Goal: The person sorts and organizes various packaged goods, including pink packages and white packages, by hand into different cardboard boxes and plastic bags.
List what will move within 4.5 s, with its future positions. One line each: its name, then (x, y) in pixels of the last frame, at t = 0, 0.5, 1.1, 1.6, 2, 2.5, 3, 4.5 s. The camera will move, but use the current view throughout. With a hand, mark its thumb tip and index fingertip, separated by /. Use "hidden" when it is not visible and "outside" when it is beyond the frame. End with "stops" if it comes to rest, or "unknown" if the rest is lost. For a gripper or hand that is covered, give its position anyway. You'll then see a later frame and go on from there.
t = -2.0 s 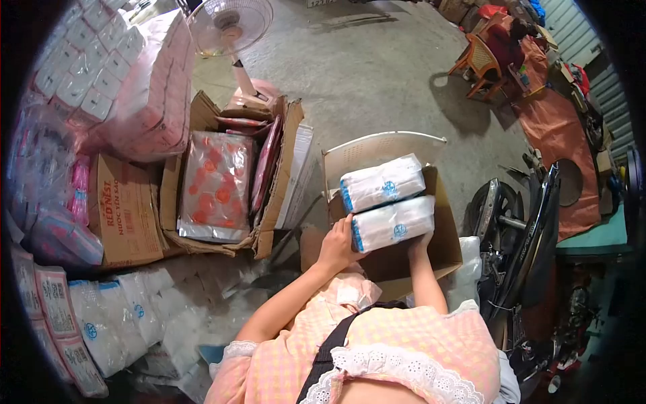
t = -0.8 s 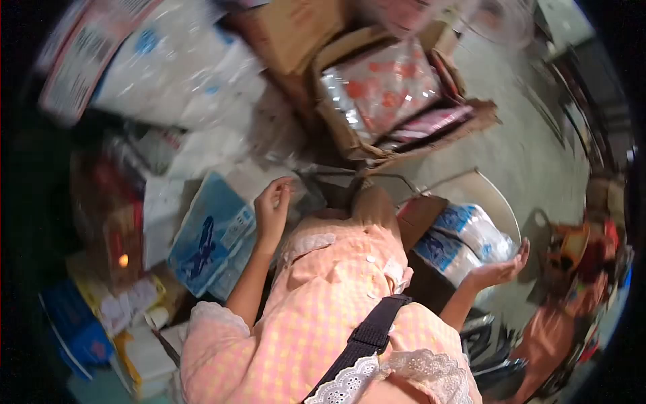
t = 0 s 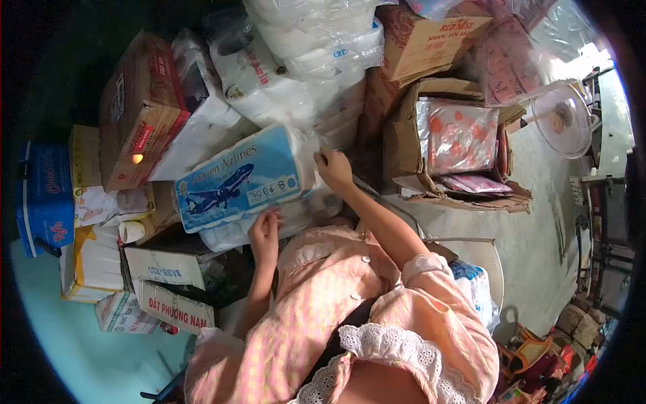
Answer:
white and blue toilet paper pack with airplane print: (247, 177) (287, 181) (277, 188) (324, 97) (401, 74) (512, 238) (469, 319) (413, 331)
left hand: (274, 214)/(278, 208) (241, 221)/(244, 229) (239, 215)/(242, 209) (313, 185)/(296, 135) (325, 73)/(316, 50) (501, 264)/(514, 244) (465, 329)/(481, 319) (465, 279)/(464, 279)
right hand: (314, 153)/(323, 157) (382, 174)/(378, 183) (370, 199)/(365, 198) (393, 194)/(384, 195) (440, 237)/(433, 233) (427, 372)/(429, 365) (393, 351)/(395, 341) (422, 344)/(425, 334)

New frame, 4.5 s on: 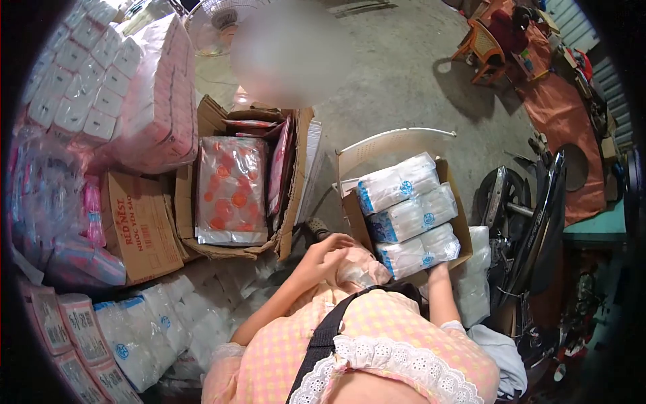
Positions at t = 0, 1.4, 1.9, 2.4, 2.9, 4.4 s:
white and blue toilet paper pack: (412, 214) (407, 218) (405, 220) (409, 219) (399, 220) (399, 220)
left hand: (346, 251)/(351, 242) (387, 236)/(380, 247) (386, 243)/(380, 247) (390, 239)/(386, 243) (350, 233)/(352, 236) (275, 346)/(285, 337)
right hand: (439, 234)/(432, 226) (438, 191)/(426, 195) (435, 191)/(423, 195) (438, 186)/(433, 197) (445, 187)/(444, 182) (287, 340)/(280, 337)

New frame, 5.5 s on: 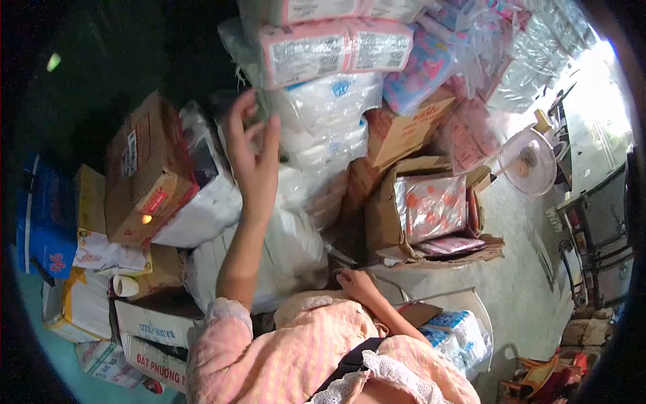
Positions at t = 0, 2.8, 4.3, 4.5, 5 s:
pink tissue multipack: hidden (463, 223) (444, 212) stops
left hand: (275, 118)/(255, 98) (460, 174)/(462, 171) (347, 270)/(344, 271) (345, 288)/(340, 288) (405, 192)/(400, 181)
right hand: (338, 278)/(338, 271) (499, 250)/(499, 245) (432, 234)/(448, 218) stops

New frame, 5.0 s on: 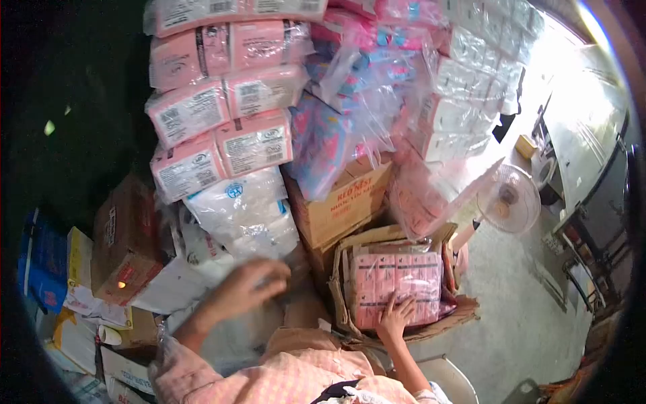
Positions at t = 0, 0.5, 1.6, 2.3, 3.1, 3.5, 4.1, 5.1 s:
pink tissue multipack: hidden outside (323, 88) (382, 290) (401, 288) (403, 294) (411, 296) (411, 296)
right hand: (381, 312)/(400, 292) (381, 312)/(400, 293) (410, 247)/(410, 226) (421, 319)/(411, 304) (388, 339)/(414, 323) (388, 339)/(415, 323) (406, 308)/(415, 295) (571, 320)/(614, 245)

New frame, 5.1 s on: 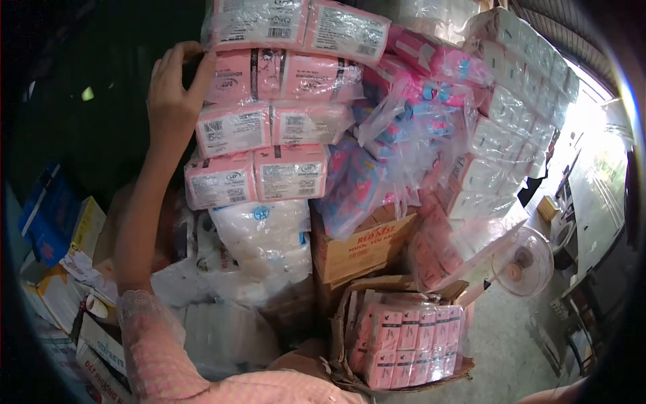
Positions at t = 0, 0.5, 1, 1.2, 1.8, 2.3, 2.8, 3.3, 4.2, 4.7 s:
pink tissue multipack: (298, 27) (302, 32) (284, 136) (322, 270) (389, 335) (413, 345) (418, 350) (417, 351) (404, 354) (402, 356)
left hand: (219, 71)/(208, 52) (218, 27)/(214, 21) (184, 248)/(171, 224) (253, 356)/(246, 353) (322, 344)/(319, 346) (372, 335)/(378, 314) (433, 317)/(437, 288) (442, 335)/(451, 312) (434, 343)/(442, 318) (428, 344)/(434, 318)

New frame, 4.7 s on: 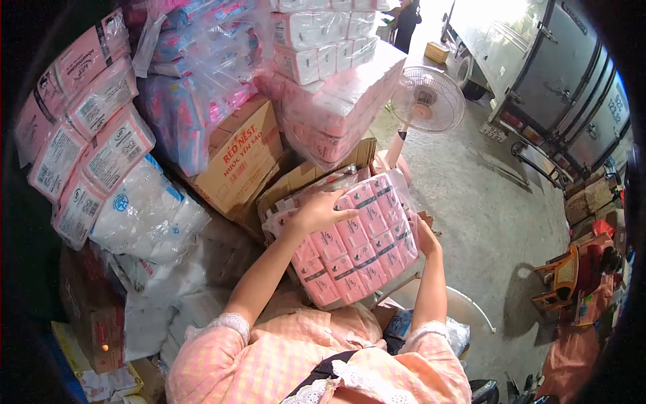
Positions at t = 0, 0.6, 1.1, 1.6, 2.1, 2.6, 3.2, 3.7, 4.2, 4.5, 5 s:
left hand: (359, 217)/(350, 189) (350, 209)/(340, 183) (346, 209)/(336, 191) (338, 209)/(333, 192) (329, 210)/(330, 196) (334, 209)/(335, 195) (334, 212)/(334, 199) (334, 214)/(334, 199) (335, 212)/(333, 197) (228, 76)/(241, 51) unknown
right hand: (408, 213)/(398, 216) (389, 208)/(402, 190) (382, 212)/(396, 193) (381, 210)/(394, 190) (378, 211)/(391, 192) (383, 212)/(393, 193) (385, 219)/(391, 198) (386, 219)/(394, 199) stops

